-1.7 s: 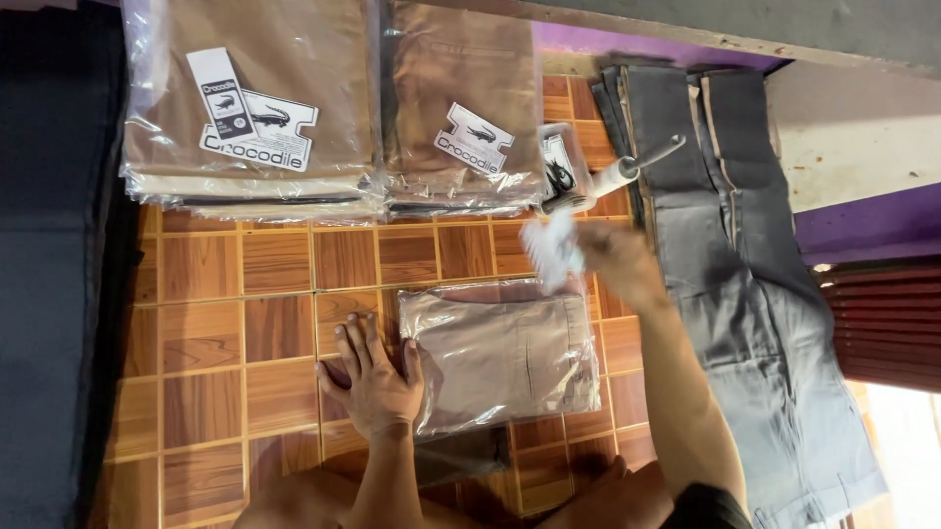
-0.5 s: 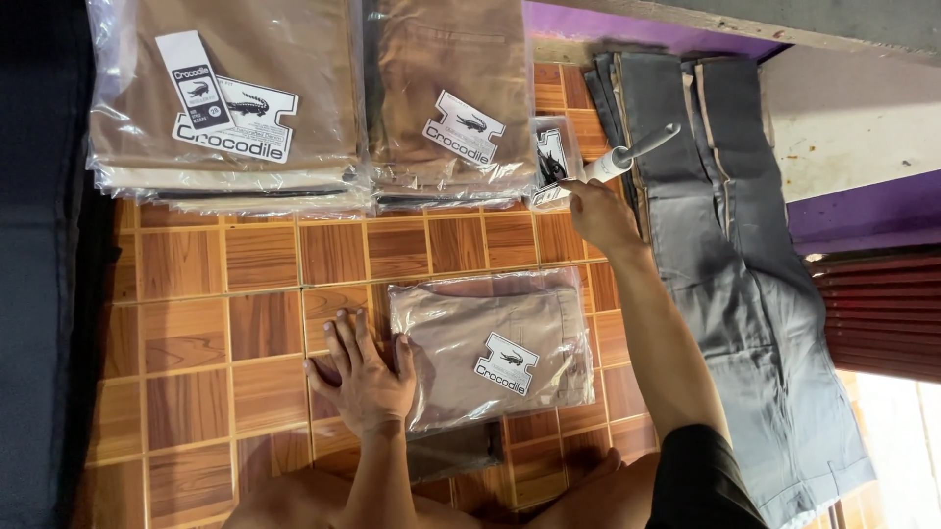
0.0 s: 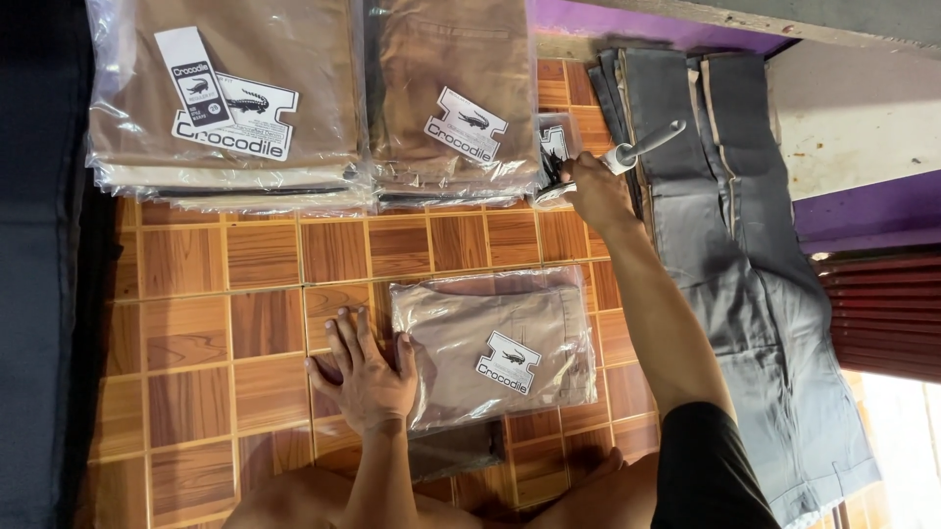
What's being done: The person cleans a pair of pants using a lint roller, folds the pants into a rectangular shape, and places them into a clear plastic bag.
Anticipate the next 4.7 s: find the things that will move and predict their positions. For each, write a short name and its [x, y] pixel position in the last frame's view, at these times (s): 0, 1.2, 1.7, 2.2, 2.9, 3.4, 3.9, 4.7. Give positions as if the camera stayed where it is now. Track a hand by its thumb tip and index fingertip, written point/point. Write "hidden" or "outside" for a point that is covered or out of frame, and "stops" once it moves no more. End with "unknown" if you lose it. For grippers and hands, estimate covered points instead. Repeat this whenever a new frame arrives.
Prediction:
right hand: [571, 197]/[566, 182] [585, 213]/[570, 208] [576, 193]/[575, 190] [582, 205]/[575, 202] [578, 211]/[574, 198] [573, 211]/[567, 207] [561, 184]/[563, 186] [555, 193]/[556, 184]

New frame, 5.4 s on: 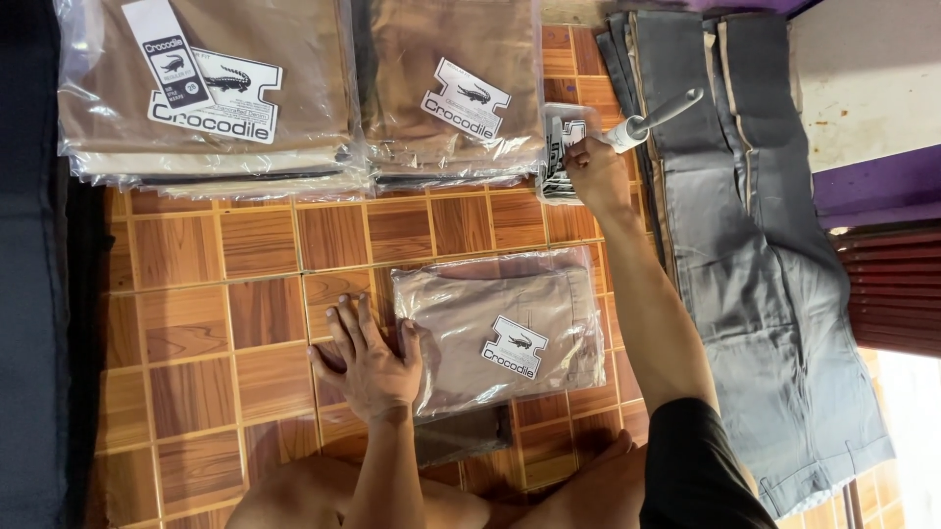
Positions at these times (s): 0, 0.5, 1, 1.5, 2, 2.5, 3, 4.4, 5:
narrow black-and-white Crocodile tag: hidden hidden hidden hidden hidden hidden hidden [536, 322] [522, 346]
left hand: [406, 328]/[361, 298] [407, 329]/[362, 299] [406, 329]/[361, 298] [406, 328]/[361, 297] [407, 329]/[361, 299] [407, 328]/[362, 298] [408, 329]/[363, 299] [410, 328]/[363, 297] [399, 340]/[383, 316]
right hand: [568, 163]/[566, 155] [570, 148]/[564, 147] [559, 160]/[558, 152] [548, 163]/[555, 150] [567, 154]/[566, 147] [558, 171]/[544, 160] [546, 172]/[551, 165] [568, 321]/[562, 310] [535, 356]/[546, 340]

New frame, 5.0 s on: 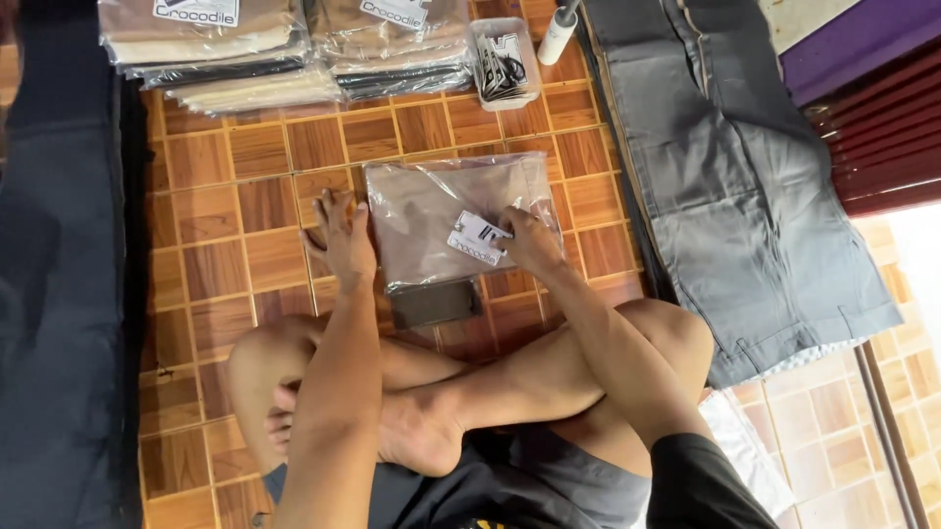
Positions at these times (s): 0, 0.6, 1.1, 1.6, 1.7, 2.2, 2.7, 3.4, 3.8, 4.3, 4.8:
clear plastic bag with folded tan pants: [462, 219] [462, 219] [445, 206] [439, 216] [434, 216] [445, 220] [443, 238] [471, 251] [464, 217] [447, 184] [448, 190]
white notched Crocodile label card: [476, 240] [497, 217] [570, 179] [513, 217] [504, 205] [448, 243] [448, 258] [488, 233] [489, 211] hidden hidden
narrow black-and-white Crocodile tag: [487, 234] [508, 209] [583, 186] [522, 206] [511, 194] [462, 240] [458, 247] [476, 224] [478, 205] hidden hidden
left hand: [361, 206]/[355, 198] [436, 219]/[437, 218] [466, 219]/[456, 216] [451, 235]/[449, 243] [446, 234]/[442, 243] [389, 185]/[383, 162] [375, 202]/[353, 213] [394, 162]/[382, 169] [377, 126]/[372, 119] [294, 128]/[263, 141] [305, 131]/[279, 137]
right hand: [500, 244]/[508, 227] [524, 220]/[521, 212] [582, 190]/[585, 191] [538, 216]/[535, 211] [524, 217]/[517, 207] [491, 206]/[495, 202] [540, 210]/[545, 231] [505, 158]/[508, 156] [536, 130]/[538, 129] [571, 212]/[581, 208] [569, 161]/[568, 169]

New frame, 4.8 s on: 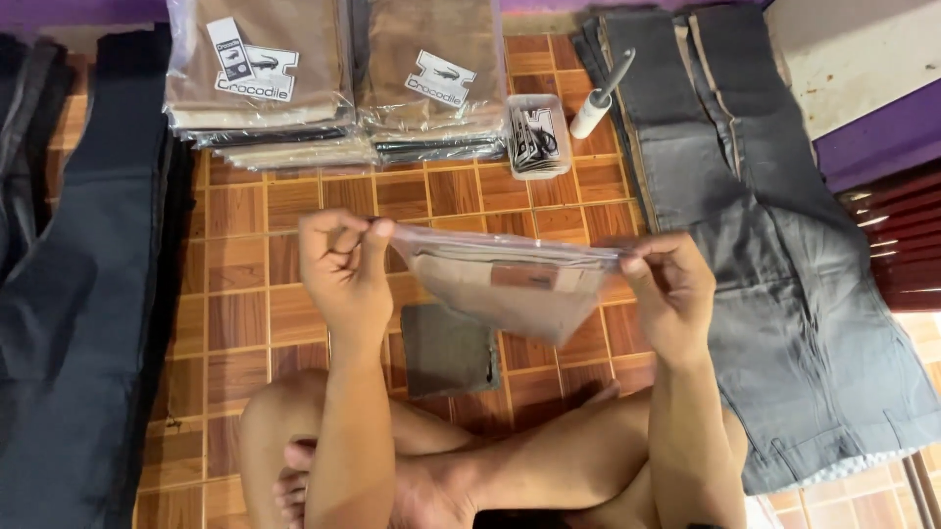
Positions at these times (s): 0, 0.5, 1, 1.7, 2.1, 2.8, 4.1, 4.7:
clear plastic bag with folded tan pants: [503, 284] [506, 307] [502, 314] [498, 314] [497, 315] [488, 311] [482, 317] [482, 317]
left hand: [378, 226]/[354, 230] [507, 298]/[502, 290] [494, 306]/[495, 312] [509, 319]/[510, 321] [509, 317]/[511, 324] [519, 322]/[514, 323] [522, 332]/[523, 329] [518, 324]/[515, 325]
right hand: [621, 264]/[619, 271] [575, 294]/[575, 293] [555, 313]/[552, 304] [539, 323]/[537, 318] [539, 324]/[537, 319] [537, 327]/[532, 323] [539, 337]/[541, 334] [550, 330]/[548, 330]

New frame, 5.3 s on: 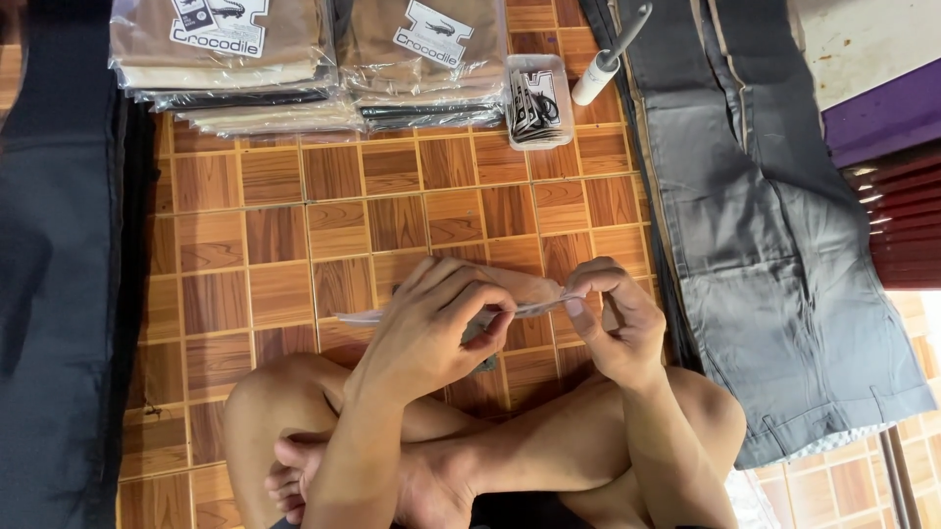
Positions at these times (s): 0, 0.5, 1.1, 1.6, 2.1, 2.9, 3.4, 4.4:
clear plastic bag with folded tan pants: [473, 298] [467, 299] [468, 300] [466, 299] [464, 299] [525, 273] [549, 256] [575, 271]
white notched Crocodile label card: hidden hidden hidden hidden hidden [475, 297] [494, 286] hidden
left hand: [507, 307]/[503, 307] [525, 309]/[526, 299] [519, 305]/[522, 310] [518, 306]/[517, 309] [516, 308]/[517, 312] [432, 255]/[422, 255] [468, 224]/[434, 179] [480, 267]/[479, 258]
right hand: [569, 293]/[569, 296] [554, 303]/[554, 303] [553, 306]/[553, 306] [551, 305]/[552, 305] [547, 309]/[547, 309] [638, 257]/[634, 265] [651, 249]/[647, 252] [680, 258]/[691, 240]

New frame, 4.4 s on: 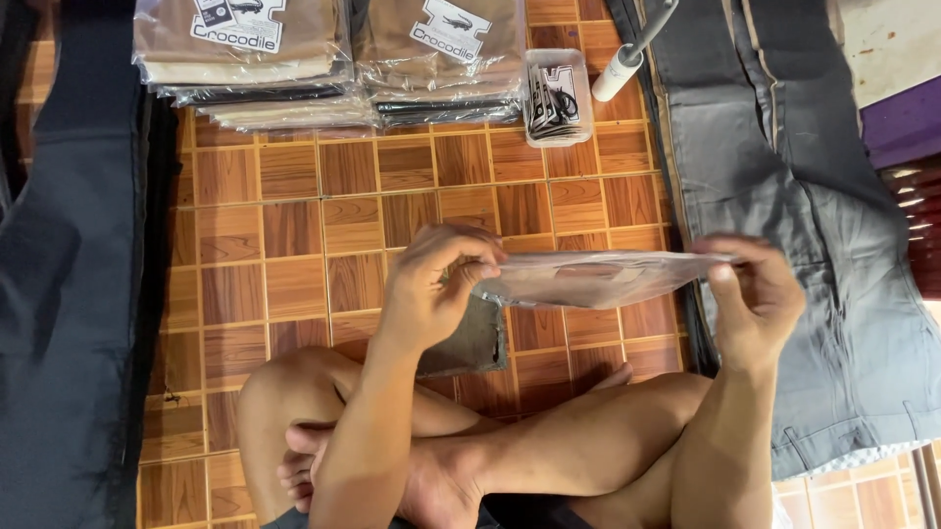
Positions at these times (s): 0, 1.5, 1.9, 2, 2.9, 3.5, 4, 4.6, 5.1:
clear plastic bag with folded tan pants: [595, 278] [588, 287] [574, 285] [575, 285] [584, 243] [553, 241] [528, 245] [524, 236] [524, 236]
white notched Crocodile label card: hidden hidden hidden hidden [550, 271] [552, 250] [519, 270] stops
narrow black-and-white Crocodile tag: hidden hidden hidden hidden [509, 215] [495, 207] [454, 211] [445, 194] [445, 194]
left hand: [497, 272]/[497, 262] [530, 284]/[534, 279] [527, 272]/[530, 273] [522, 269]/[527, 270] [481, 251]/[463, 271] [511, 232]/[501, 250] [436, 236]/[403, 212] [521, 245]/[516, 199] [486, 209]/[487, 193]
right hand: [708, 267]/[721, 249] [561, 284]/[556, 286] [577, 272]/[573, 275] [589, 268]/[586, 272] [670, 234]/[667, 230] [644, 238]/[646, 245] [585, 226]/[595, 209] [532, 230]/[545, 192] [553, 221]/[561, 193]

